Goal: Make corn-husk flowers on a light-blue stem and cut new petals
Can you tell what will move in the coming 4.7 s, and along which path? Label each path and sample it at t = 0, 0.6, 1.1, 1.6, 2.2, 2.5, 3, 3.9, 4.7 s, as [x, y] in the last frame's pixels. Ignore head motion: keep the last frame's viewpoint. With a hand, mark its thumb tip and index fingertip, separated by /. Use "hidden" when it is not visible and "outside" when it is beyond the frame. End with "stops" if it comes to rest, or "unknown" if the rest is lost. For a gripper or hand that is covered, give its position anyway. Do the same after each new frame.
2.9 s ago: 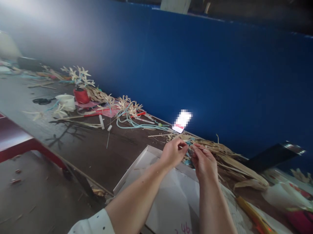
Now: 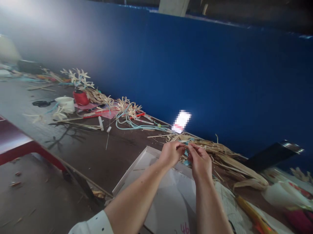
light-blue stem piece: [186, 144] [188, 145] [188, 145] [189, 144] [189, 144] [188, 144] [190, 145] [189, 145] [192, 149]

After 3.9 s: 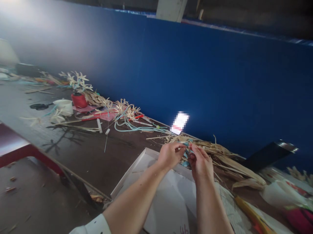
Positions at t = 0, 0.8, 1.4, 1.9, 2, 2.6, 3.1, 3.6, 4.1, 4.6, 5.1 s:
left hand: [185, 148]/[187, 148] [183, 147]/[185, 148] [182, 146]/[183, 147] [183, 148]/[184, 152] [184, 148]/[185, 151] [184, 148]/[183, 152] [184, 149]/[184, 154] [183, 148]/[183, 152] [183, 147]/[182, 151] [186, 149]/[184, 154] [187, 153]/[186, 157]
right hand: [193, 145]/[191, 144] [189, 148]/[187, 143] [185, 147]/[184, 147] [185, 146]/[185, 145] [186, 146]/[185, 145] [186, 146]/[186, 145] [186, 146]/[186, 145] [188, 146]/[188, 144] [186, 146]/[185, 144] [189, 145]/[187, 145] [190, 145]/[189, 145]

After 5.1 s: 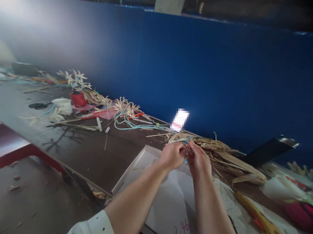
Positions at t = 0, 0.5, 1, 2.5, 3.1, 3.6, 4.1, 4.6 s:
left hand: [187, 149]/[186, 153] [189, 151]/[190, 157] [188, 151]/[189, 154] [195, 153]/[186, 149] [191, 155]/[186, 153] [188, 152]/[186, 151] [188, 150]/[187, 152] [192, 151]/[189, 155]

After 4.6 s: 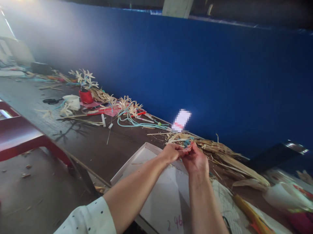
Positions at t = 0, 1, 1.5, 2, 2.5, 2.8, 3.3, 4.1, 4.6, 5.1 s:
light-blue stem piece: [187, 144] [185, 145] [186, 146] [185, 147] [186, 146] [187, 145] [185, 150] [186, 145] [192, 148] [193, 149]
left hand: [191, 151]/[187, 154] [185, 147]/[185, 152] [185, 147]/[184, 151] [185, 149]/[185, 153] [186, 151]/[186, 156] [188, 151]/[186, 156] [184, 148]/[183, 153] [184, 150]/[184, 154] [174, 131]/[175, 130] [145, 152]/[147, 155]
right hand: [193, 142]/[193, 142] [187, 141]/[186, 140] [191, 140]/[188, 141] [188, 142]/[187, 141] [189, 141]/[187, 142] [190, 141]/[188, 143] [191, 140]/[188, 141] [187, 143]/[189, 143] [195, 142]/[195, 144] [195, 142]/[195, 144]

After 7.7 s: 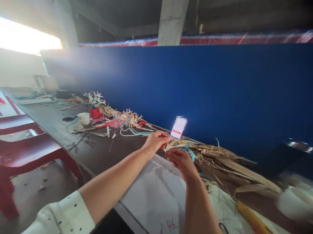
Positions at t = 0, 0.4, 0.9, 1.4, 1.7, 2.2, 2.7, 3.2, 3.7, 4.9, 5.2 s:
light-blue stem piece: hidden hidden [182, 146] [175, 148] [174, 149] [173, 147] [175, 148] [178, 149] stops
left hand: [172, 138]/[170, 137] [170, 138]/[168, 139] [174, 145]/[173, 146] [170, 146]/[173, 145] [172, 148]/[174, 149] [172, 147]/[173, 148] [173, 151]/[174, 151] [172, 149]/[172, 150] [171, 150]/[172, 150] [144, 161]/[146, 163] [145, 162]/[145, 164]
right hand: [168, 152]/[167, 154] [163, 154]/[160, 153] [176, 145]/[176, 146] [175, 146]/[175, 148] [175, 146]/[176, 148] [174, 147]/[175, 146] [174, 147]/[174, 149] [182, 145]/[181, 147] [181, 144]/[180, 145] [177, 146]/[177, 146] [177, 146]/[177, 146]

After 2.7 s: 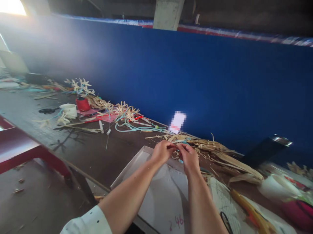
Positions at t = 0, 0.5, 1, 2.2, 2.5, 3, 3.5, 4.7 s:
light-blue stem piece: [178, 144] [181, 145] [180, 146] [181, 145] [182, 145] [185, 149] hidden [191, 147]
left hand: [176, 147]/[177, 147] [175, 146]/[175, 146] [174, 146]/[174, 147] [146, 159]/[148, 161] [147, 160]/[146, 162] [157, 155]/[156, 158] [161, 163]/[163, 165] [170, 137]/[170, 139]
right hand: [178, 143]/[177, 145] [186, 142]/[184, 143] [185, 141]/[183, 141] [180, 142]/[179, 142] [180, 142]/[179, 143] [189, 143]/[187, 144] [185, 143]/[180, 143] [196, 145]/[194, 145]

